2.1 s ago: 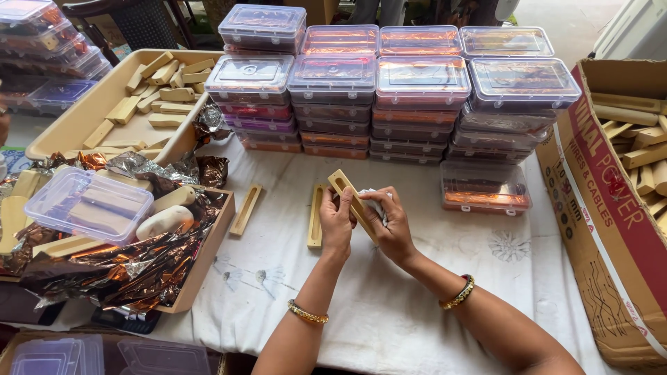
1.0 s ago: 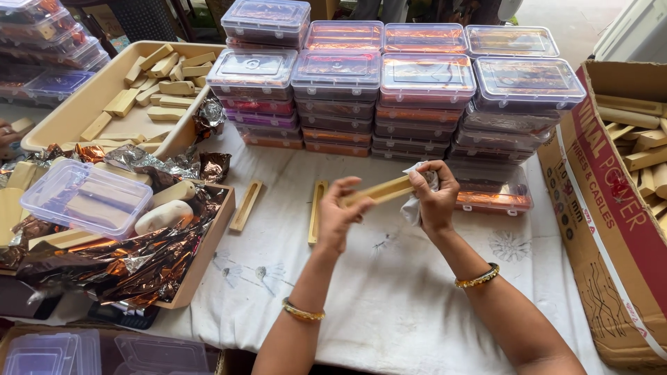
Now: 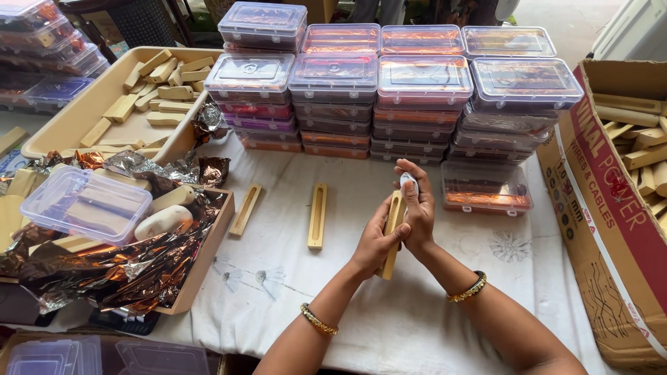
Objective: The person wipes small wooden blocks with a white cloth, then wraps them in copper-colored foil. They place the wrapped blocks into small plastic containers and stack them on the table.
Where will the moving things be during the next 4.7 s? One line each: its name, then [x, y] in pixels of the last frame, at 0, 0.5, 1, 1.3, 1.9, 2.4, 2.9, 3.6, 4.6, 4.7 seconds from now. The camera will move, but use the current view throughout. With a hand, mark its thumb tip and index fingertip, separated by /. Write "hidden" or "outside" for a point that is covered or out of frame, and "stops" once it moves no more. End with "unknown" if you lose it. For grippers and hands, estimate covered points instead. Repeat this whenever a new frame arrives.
grooved wooden block: [393, 234] [332, 199] [384, 228] [352, 202] [360, 221] [313, 200] [364, 221] [358, 218] [342, 216] [337, 213]
white cloth: [409, 184] [345, 208] [386, 174] [353, 174] [367, 189] [333, 210] [375, 196] [367, 217] [352, 201] [353, 207]
left hand: [409, 227]/[400, 195] [328, 190]/[319, 171] [399, 216]/[394, 188] [351, 195]/[353, 187] [358, 195]/[355, 170] [301, 182]/[290, 159] [359, 197]/[362, 173] [343, 194]/[351, 172] [330, 189]/[334, 171] [324, 186]/[327, 167]
right hand: [410, 182]/[402, 165] [348, 231]/[347, 198] [402, 187]/[392, 172] [363, 213]/[360, 191] [368, 207]/[363, 195] [338, 238]/[337, 230] [372, 204]/[365, 195] [368, 229]/[365, 218] [356, 229]/[348, 196] [358, 231]/[350, 199]

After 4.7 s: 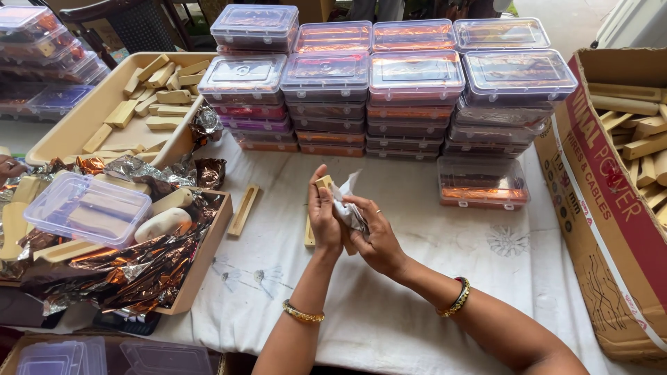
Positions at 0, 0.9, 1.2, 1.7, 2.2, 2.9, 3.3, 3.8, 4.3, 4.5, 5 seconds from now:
grooved wooden block: [336, 214] [369, 232] [352, 222] [359, 223] [342, 216] [347, 219] [341, 216] [328, 207] [329, 209] [291, 196] [312, 196]
grooved wooden block: [310, 222] [310, 222] [310, 222] [310, 222] [310, 222] [310, 222] [310, 222] [310, 222] [310, 222] [310, 222] [319, 205]
white cloth: [350, 207] [375, 199] [359, 207] [372, 215] [357, 221] [367, 202] [351, 216] [346, 226] [351, 234] [360, 208] [362, 201]
left hand: [321, 187]/[324, 168] [365, 197]/[374, 180] [344, 194]/[346, 174] [357, 197]/[358, 176] [333, 190]/[334, 169] [337, 189]/[341, 169] [329, 187]/[336, 170] [318, 187]/[321, 168] [322, 184]/[325, 166] [296, 175]/[292, 163] [322, 212]/[312, 179]
right hand: [356, 231]/[346, 199] [375, 196]/[380, 184] [358, 211]/[358, 198] [366, 202]/[371, 194] [359, 225]/[350, 208] [368, 206]/[374, 188] [355, 226]/[358, 215] [349, 235]/[339, 210] [351, 232]/[344, 225] [369, 215]/[360, 211] [369, 213]/[358, 189]

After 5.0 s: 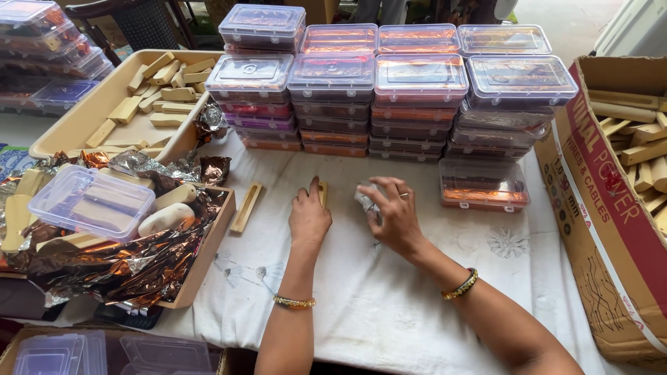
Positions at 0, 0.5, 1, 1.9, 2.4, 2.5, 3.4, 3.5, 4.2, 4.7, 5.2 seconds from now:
grooved wooden block: [315, 194] [338, 195] [333, 206] [339, 217] [338, 215] [338, 215] [347, 223] [347, 223] [351, 215] [384, 196] [384, 196]
grooved wooden block: [322, 203] [346, 195] [344, 211] [339, 208] [338, 207] [338, 207] [347, 215] [347, 215] [351, 206] [387, 187] [387, 187]
white cloth: [368, 200] [387, 192] stops
copper and silver foil sheet: [214, 171] [214, 171] [214, 171] [214, 171] [214, 171] [214, 171] [214, 171] [214, 171] [263, 158] [342, 196] [339, 204]
left hand: [323, 211]/[314, 178] [349, 189]/[320, 156] [334, 184]/[334, 173] [320, 220]/[316, 199] [316, 222]/[315, 202] [315, 221]/[314, 202] [335, 228]/[330, 210] [327, 214]/[318, 201] [271, 175]/[269, 163] [347, 205]/[324, 165] [347, 221]/[350, 172]
right hand: [372, 212]/[361, 188] [354, 221]/[353, 187] [345, 238]/[345, 197] [362, 224]/[360, 198] [367, 221]/[363, 196] [367, 220]/[362, 197] [358, 229]/[350, 207] [359, 227]/[349, 205] [361, 220]/[356, 204] [349, 226]/[357, 180] [352, 222]/[353, 193]

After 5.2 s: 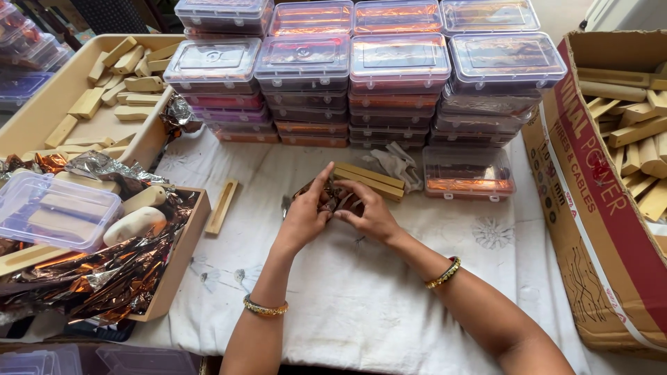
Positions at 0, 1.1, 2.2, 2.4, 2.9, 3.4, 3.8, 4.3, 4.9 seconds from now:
grooved wooden block: [367, 185] [367, 185] [328, 204] [326, 215] [332, 223] [342, 224] [340, 227] [338, 231] [334, 231]
grooved wooden block: [370, 176] [370, 176] [330, 194] [326, 207] [330, 214] [339, 214] [338, 217] [332, 213] [331, 215]
copper and silver foil sheet: [319, 198] [312, 196] [335, 194] [335, 198] [335, 198] [335, 198] [335, 198] [332, 194] [334, 200]
left hand: [330, 213]/[330, 161] [297, 184]/[302, 185] [332, 253]/[333, 219] [312, 233]/[311, 219] [312, 218]/[314, 203] [310, 240]/[312, 211] [311, 257]/[314, 215] [308, 254]/[316, 243] [313, 235]/[311, 222]
right hand: [334, 214]/[335, 183] [338, 239]/[340, 235] [345, 214]/[335, 188] [346, 221]/[334, 199] [353, 228]/[336, 206] [379, 219]/[358, 199] [382, 228]/[356, 204] [384, 250]/[355, 238] [365, 228]/[359, 218]

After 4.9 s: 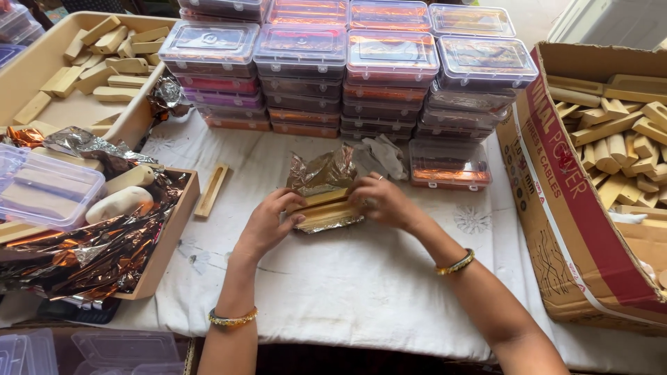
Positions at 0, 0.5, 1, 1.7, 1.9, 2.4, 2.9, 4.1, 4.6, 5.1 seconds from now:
left hand: [307, 218]/[305, 205] [309, 221]/[308, 207] [309, 223]/[311, 210] [305, 222]/[306, 201] [314, 236]/[310, 215] [307, 232]/[299, 223] [306, 220]/[295, 214] [300, 212]/[294, 210] [297, 211]/[300, 202] [316, 218]/[323, 214]
right hand: [355, 214]/[350, 204] [351, 219]/[349, 196] [353, 216]/[351, 201] [355, 194]/[356, 183] [358, 232]/[359, 209] [371, 229]/[373, 216] [362, 208]/[372, 200] [356, 200]/[355, 196] [343, 222]/[338, 214] [352, 217]/[348, 208]

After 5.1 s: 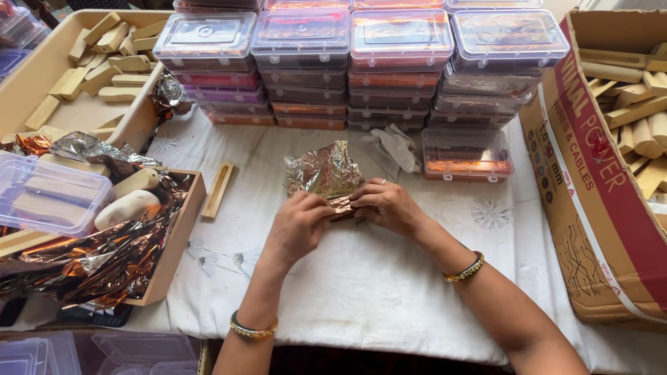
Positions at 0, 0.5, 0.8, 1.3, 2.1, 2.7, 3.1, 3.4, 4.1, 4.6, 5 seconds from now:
copper and silver foil sheet: [325, 182] [328, 184] [328, 179] [327, 182] [329, 185] [329, 187] [331, 188] [330, 187] [336, 191] [327, 193] [328, 192]
left hand: [322, 216]/[329, 212] [322, 221]/[332, 201] [325, 218]/[329, 197] [325, 211]/[327, 196] [318, 200]/[324, 192] [333, 211]/[336, 192] [328, 197]/[328, 181] [337, 208]/[329, 187] [329, 197]/[327, 183] [318, 186]/[314, 169] [322, 187]/[317, 183]
right hand: [359, 214]/[355, 205] [359, 207]/[354, 192] [356, 200]/[353, 185] [357, 193]/[355, 182] [357, 209]/[349, 186] [359, 209]/[350, 186] [354, 202]/[349, 183] [355, 199]/[348, 183] [353, 194]/[346, 178] [351, 204]/[347, 190] [347, 202]/[347, 190]

